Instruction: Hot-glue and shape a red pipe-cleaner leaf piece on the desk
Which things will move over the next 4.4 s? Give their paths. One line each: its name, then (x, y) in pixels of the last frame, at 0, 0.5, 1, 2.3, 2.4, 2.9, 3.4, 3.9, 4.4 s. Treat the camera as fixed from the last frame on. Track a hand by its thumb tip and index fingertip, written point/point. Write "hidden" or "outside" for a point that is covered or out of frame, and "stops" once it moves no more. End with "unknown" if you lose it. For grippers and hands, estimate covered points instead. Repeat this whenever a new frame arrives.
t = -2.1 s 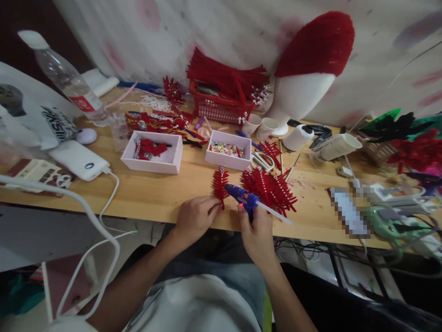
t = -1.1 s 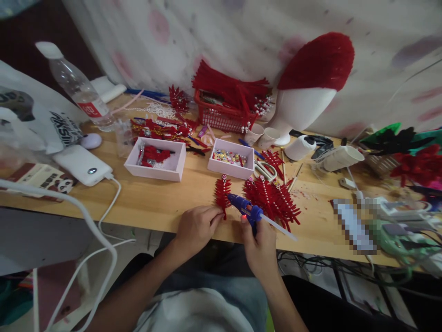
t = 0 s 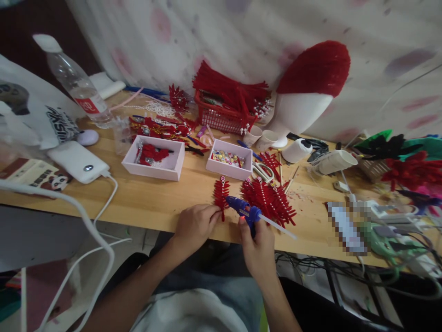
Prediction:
blue hot glue gun: (248, 212) (270, 211) (325, 212) (315, 213) stops
left hand: (218, 213)/(219, 214) (217, 211)/(218, 212) (193, 185)/(190, 199) (223, 207)/(225, 213) (219, 208)/(223, 206) (219, 211)/(221, 209) stops
right hand: (243, 218)/(242, 221) (263, 221)/(256, 226) (314, 212)/(308, 215) (232, 202)/(229, 207) (232, 195)/(228, 198) (226, 192)/(222, 193) (229, 201)/(220, 194) (230, 200)/(223, 194) (230, 201)/(224, 194)

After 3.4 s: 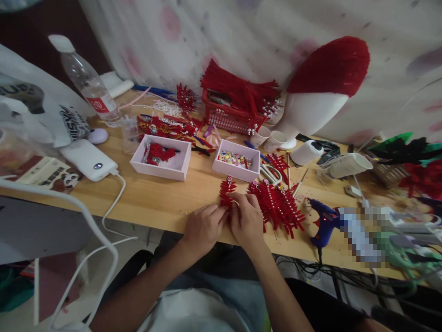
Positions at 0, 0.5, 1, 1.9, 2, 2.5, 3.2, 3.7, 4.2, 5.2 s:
blue hot glue gun: (325, 219) (325, 219) (325, 219) (331, 222) (331, 221) (312, 225) (258, 216) stops
left hand: (225, 214)/(227, 214) (224, 214)/(227, 213) (223, 213)/(226, 215) (233, 221)/(230, 219) (233, 223)/(231, 221) (229, 223)/(230, 218) stops
right hand: (235, 205)/(226, 197) (237, 204)/(229, 197) (237, 204)/(231, 197) (318, 225)/(329, 232) (316, 221)/(320, 229) (297, 233)/(293, 240) (252, 224)/(249, 221) (251, 223)/(249, 223) (251, 223)/(249, 222) (250, 223)/(249, 226)

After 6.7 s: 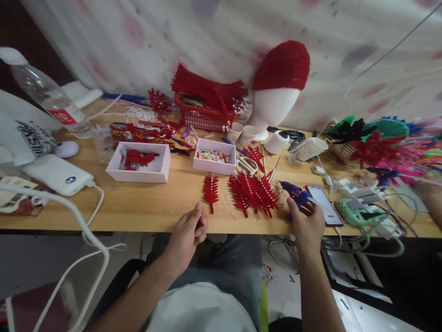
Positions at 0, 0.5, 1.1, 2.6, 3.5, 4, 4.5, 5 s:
left hand: (201, 203)/(201, 222) (221, 215)/(215, 226) (212, 209)/(214, 208) (211, 211)/(214, 208) (210, 211)/(211, 213) (202, 207)/(204, 194) (200, 206)/(208, 198) (204, 213)/(209, 199)
right hand: (290, 198)/(301, 201) (223, 227)/(222, 225) (222, 197)/(219, 198) (219, 194)/(215, 193) (214, 194)/(211, 196) (239, 211)/(235, 206) (236, 216)/(233, 206) (216, 201)/(212, 191)

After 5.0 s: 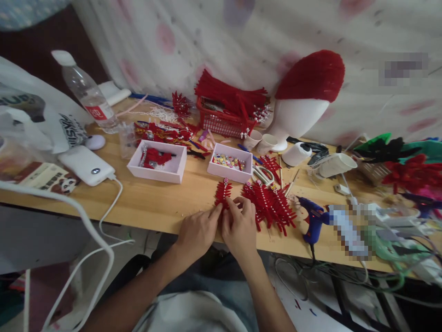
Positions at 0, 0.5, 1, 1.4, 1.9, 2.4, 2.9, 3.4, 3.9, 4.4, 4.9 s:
blue hot glue gun: (315, 218) (315, 218) (315, 218) (315, 218) (315, 218) (317, 213) (316, 237) (252, 217) (249, 217) stops
left hand: (214, 219)/(220, 206) (214, 218)/(220, 204) (213, 219)/(220, 204) (214, 219)/(220, 205) (199, 195)/(200, 201) (204, 208)/(202, 205) (211, 209)/(208, 205) (211, 205)/(216, 210) (212, 207)/(213, 219) stops
right hand: (228, 209)/(224, 198) (228, 210)/(223, 198) (230, 210)/(226, 197) (227, 210)/(222, 198) (322, 243)/(331, 234) (306, 217)/(306, 225) (296, 243)/(294, 238) (247, 224)/(247, 231) stops

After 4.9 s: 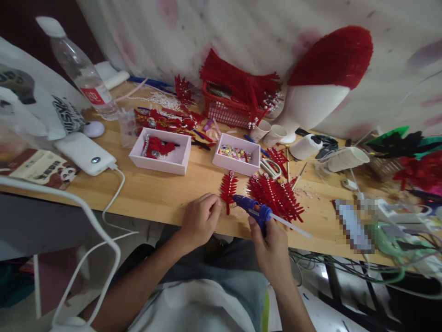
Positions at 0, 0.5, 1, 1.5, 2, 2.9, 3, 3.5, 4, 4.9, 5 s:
blue hot glue gun: (256, 209) (257, 211) (257, 211) (272, 212) (264, 218) (331, 211) (332, 208) (327, 211) stops
left hand: (218, 201)/(217, 214) (225, 208)/(221, 216) (230, 213)/(222, 216) (227, 213)/(222, 216) (228, 213)/(222, 216) (224, 203)/(226, 204) (225, 200)/(224, 209) (244, 213)/(236, 229) (229, 208)/(229, 203) (225, 209)/(226, 203) (225, 209)/(225, 203)
right hand: (252, 218)/(251, 222) (251, 219)/(250, 225) (251, 219)/(249, 222) (265, 219)/(263, 224) (258, 224)/(257, 229) (316, 210)/(327, 211) (324, 215)/(345, 221) (243, 224)/(238, 220) (239, 198)/(234, 198) (241, 202)/(234, 198) (239, 203)/(232, 200)

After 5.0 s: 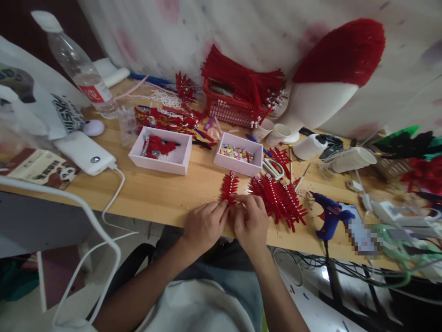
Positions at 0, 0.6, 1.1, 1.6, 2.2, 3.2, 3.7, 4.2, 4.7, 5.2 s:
blue hot glue gun: (331, 214) (331, 214) (331, 214) (331, 214) (350, 218) (261, 216) stops
left hand: (226, 210)/(227, 204) (227, 210)/(227, 206) (216, 198)/(224, 194) (218, 193)/(211, 204) (222, 202)/(218, 211) (229, 215)/(231, 216) stops
right hand: (241, 205)/(234, 201) (239, 205)/(231, 198) (247, 209)/(240, 201) (328, 221)/(355, 223) (337, 217)/(336, 217) (258, 226)/(255, 226) stops

